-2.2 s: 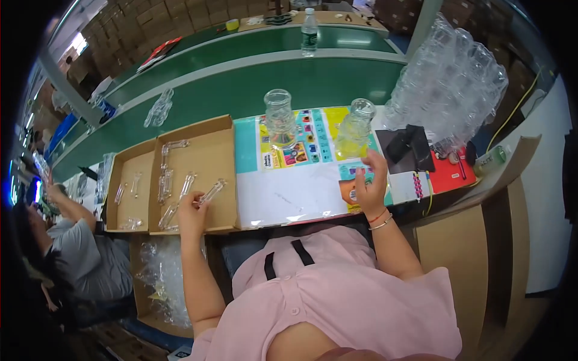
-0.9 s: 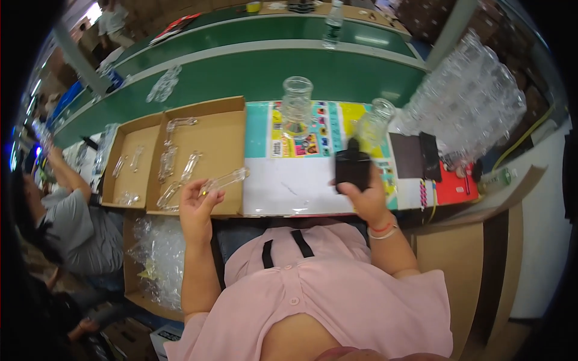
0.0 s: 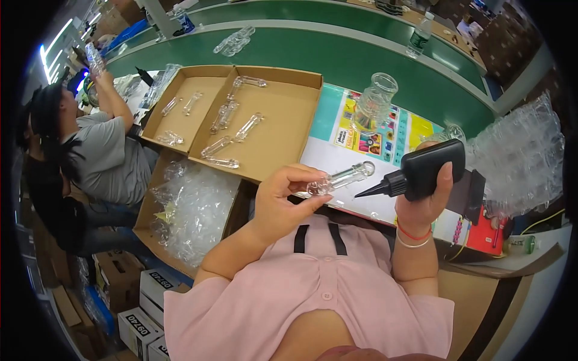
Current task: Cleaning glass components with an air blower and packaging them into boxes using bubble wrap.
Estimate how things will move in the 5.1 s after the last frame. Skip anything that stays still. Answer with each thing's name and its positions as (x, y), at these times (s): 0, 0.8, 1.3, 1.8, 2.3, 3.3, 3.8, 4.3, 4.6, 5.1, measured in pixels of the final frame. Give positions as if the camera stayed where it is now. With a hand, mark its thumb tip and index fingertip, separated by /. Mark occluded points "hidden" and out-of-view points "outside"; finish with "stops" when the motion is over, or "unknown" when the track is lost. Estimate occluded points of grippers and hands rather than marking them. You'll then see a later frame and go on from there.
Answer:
small clear glass arm piece: (341, 178) (334, 183) (335, 185) (326, 192) (316, 199) (313, 202) (326, 190) (334, 137) (316, 141) (316, 141)
black squeeze bottle with nozzle: (426, 170) (393, 219) (395, 212) (394, 221) (382, 246) (374, 267) (401, 166) (414, 164) (412, 163) (406, 161)
small clear glass arm piece: (172, 136) (172, 136) (172, 136) (172, 136) (172, 136) (172, 136) (172, 136) (172, 136) (172, 136) (175, 124)
left hand: (325, 200)/(316, 178) (320, 214)/(304, 196) (317, 213)/(305, 198) (316, 211)/(312, 195) (314, 212)/(310, 189) (313, 216)/(304, 198) (320, 203)/(312, 185) (327, 149)/(327, 144) (291, 127)/(281, 122) (183, 127)/(169, 126)
right hand: (453, 166)/(437, 144) (388, 230)/(404, 188) (396, 220)/(403, 179) (387, 229)/(402, 191) (361, 252)/(395, 228) (363, 268)/(387, 259) (424, 153)/(413, 141) (430, 155)/(414, 151) (426, 152)/(411, 150) (419, 150)/(406, 150)

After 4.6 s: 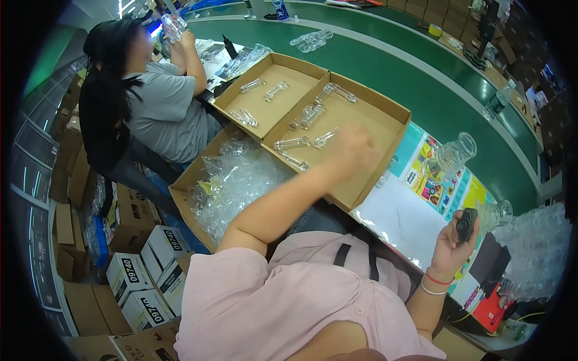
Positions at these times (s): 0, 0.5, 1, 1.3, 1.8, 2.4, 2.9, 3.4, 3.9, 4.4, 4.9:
black squeeze bottle with nozzle: (465, 226) (460, 222) (461, 221) (463, 222) (471, 243) (461, 280) (467, 269) (446, 295) (440, 310) (419, 313) (428, 304)
small clear glass arm piece: (247, 116) (256, 106) (264, 95) (360, 145) (413, 219) (415, 226) (413, 231) (403, 229) (386, 241) (399, 242) (397, 220)
left hand: (373, 154)/(367, 145) (260, 111)/(246, 105) (259, 100)/(259, 93) (342, 151)/(345, 136) (389, 236)/(390, 213) (384, 248)/(388, 229) (386, 246)/(391, 231) (384, 240)/(395, 226) (379, 256)/(391, 225) (381, 250)/(387, 225) (379, 238)/(384, 225)
right hand: (479, 220)/(469, 213) (474, 216)/(464, 212) (475, 216)/(464, 212) (478, 216)/(467, 212) (489, 245)/(483, 221) (461, 292)/(474, 254) (470, 276)/(477, 240) (422, 294)/(458, 278) (407, 330)/(451, 307) (408, 309)/(425, 314) (404, 305)/(433, 303)

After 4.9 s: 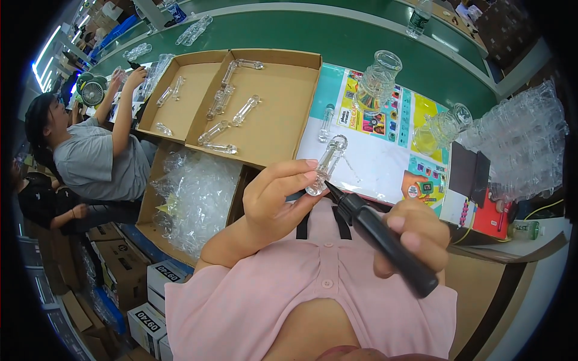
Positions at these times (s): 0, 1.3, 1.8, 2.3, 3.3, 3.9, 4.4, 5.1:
black squeeze bottle with nozzle: (393, 248) (461, 157) (463, 161) (471, 164) stops
small clear glass arm piece: (327, 164) (381, 163) (400, 162) (407, 169) (445, 167) (407, 186) (385, 179) (380, 168)
large clear glass figurine body: (443, 128) (443, 128) (443, 128) (443, 128) (442, 129) (392, 143) (346, 139) (340, 143)
left hand: (321, 190)/(313, 175) (381, 146)/(385, 136) (402, 148)/(402, 146) (410, 156)/(407, 155) (421, 145)/(412, 110) (369, 214)/(355, 132) (343, 202)/(330, 135) (326, 201)/(344, 150)
right hand: (373, 254)/(403, 244) (453, 159)/(466, 158) (455, 159)/(467, 158) (464, 165)/(477, 165) (460, 166)/(457, 155) (427, 185)/(418, 153) (401, 181)/(401, 153) (397, 146)/(375, 128)

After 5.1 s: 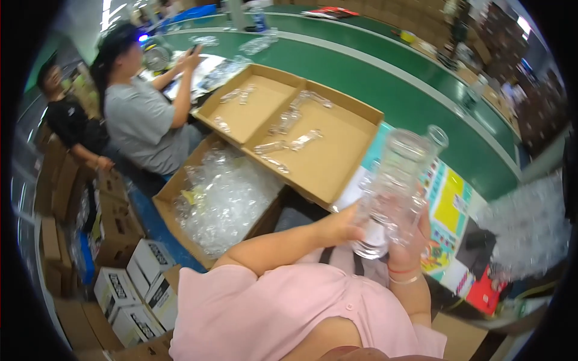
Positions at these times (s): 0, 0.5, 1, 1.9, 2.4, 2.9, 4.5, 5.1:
small clear glass arm piece: (369, 173) (369, 173) (369, 173) (369, 173) (369, 173) (369, 173) (377, 198) (376, 207)
small clear glass arm piece: (407, 221) (406, 232) (399, 234) (371, 236) (368, 204) (359, 191) (308, 216) (316, 222)
large clear glass figurine body: (390, 191) (384, 186) (387, 193) (356, 200) (334, 176) (327, 199) (338, 185) (348, 190)
left hand: (362, 234)/(382, 200) (361, 239)/(359, 176) (366, 244)/(363, 186) (350, 234)/(355, 197) (340, 236)/(340, 182) (336, 245)/(328, 185) (325, 209)/(326, 172) (333, 219)/(332, 178)
right hand: (426, 207)/(412, 188) (418, 234)/(420, 206) (396, 241)/(410, 215) (392, 180)/(364, 180) (367, 215)/(370, 192) (351, 227)/(380, 187) (371, 202)/(374, 186) (391, 200)/(376, 187)

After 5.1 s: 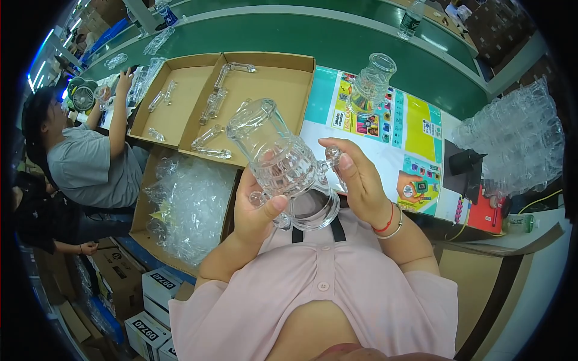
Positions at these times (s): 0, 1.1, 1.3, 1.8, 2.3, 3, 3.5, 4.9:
small clear glass arm piece: (335, 163) hidden hidden hidden hidden (343, 226) (320, 222) hidden
small clear glass arm piece: (268, 208) hidden hidden hidden hidden (277, 248) (232, 252) hidden
large clear glass figurine body: (284, 165) (357, 237) (332, 262) (311, 279) (312, 287) (305, 211) (258, 204) (322, 218)
left hand: (282, 200)/(271, 150) (326, 272)/(342, 217) (318, 297)/(343, 252) (301, 312)/(353, 265) (324, 308)/(354, 280) (271, 217)/(299, 183) (248, 267)/(235, 175) (305, 248)/(309, 190)
right hand: (346, 155)/(326, 143) (346, 204)/(332, 181) (367, 248)/(346, 237) (337, 273)/(318, 263) (334, 276)/(317, 270) (333, 156)/(297, 172) (335, 212)/(314, 179) (331, 197)/(316, 176)

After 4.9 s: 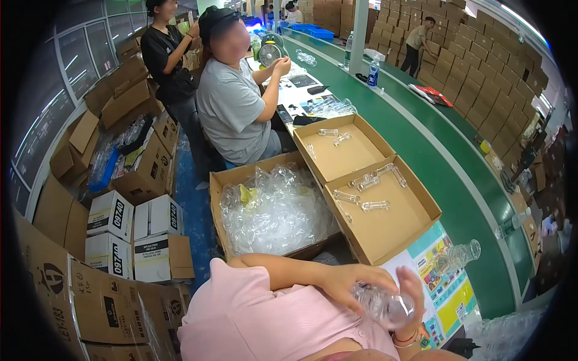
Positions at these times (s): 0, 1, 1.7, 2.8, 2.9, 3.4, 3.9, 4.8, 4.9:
small clear glass arm piece: hidden hidden (390, 295) (447, 190) stops
small clear glass arm piece: hidden hidden (351, 269) (424, 179) stops
large clear glass figurine body: (384, 305) (371, 331) (386, 271) (437, 181) stops
small clear glass arm piece: (341, 138) (341, 138) (341, 138) (341, 138) (341, 138) (341, 138) (341, 138) (374, 147) (385, 169)
left hand: (359, 313)/(392, 286) (356, 334)/(397, 311) (363, 288)/(376, 258) (418, 220)/(426, 207) (390, 247)/(405, 232) (364, 270)/(371, 256) (352, 177)/(351, 167) (368, 141)/(367, 132) (380, 153)/(380, 148)
right hand: (397, 298)/(401, 281) (400, 323)/(368, 311) (424, 287)/(420, 273) (404, 277)/(406, 268) (403, 275)/(405, 264) (405, 280)/(415, 267) (388, 307)/(401, 295) (382, 308)/(394, 300) (383, 308)/(395, 299)

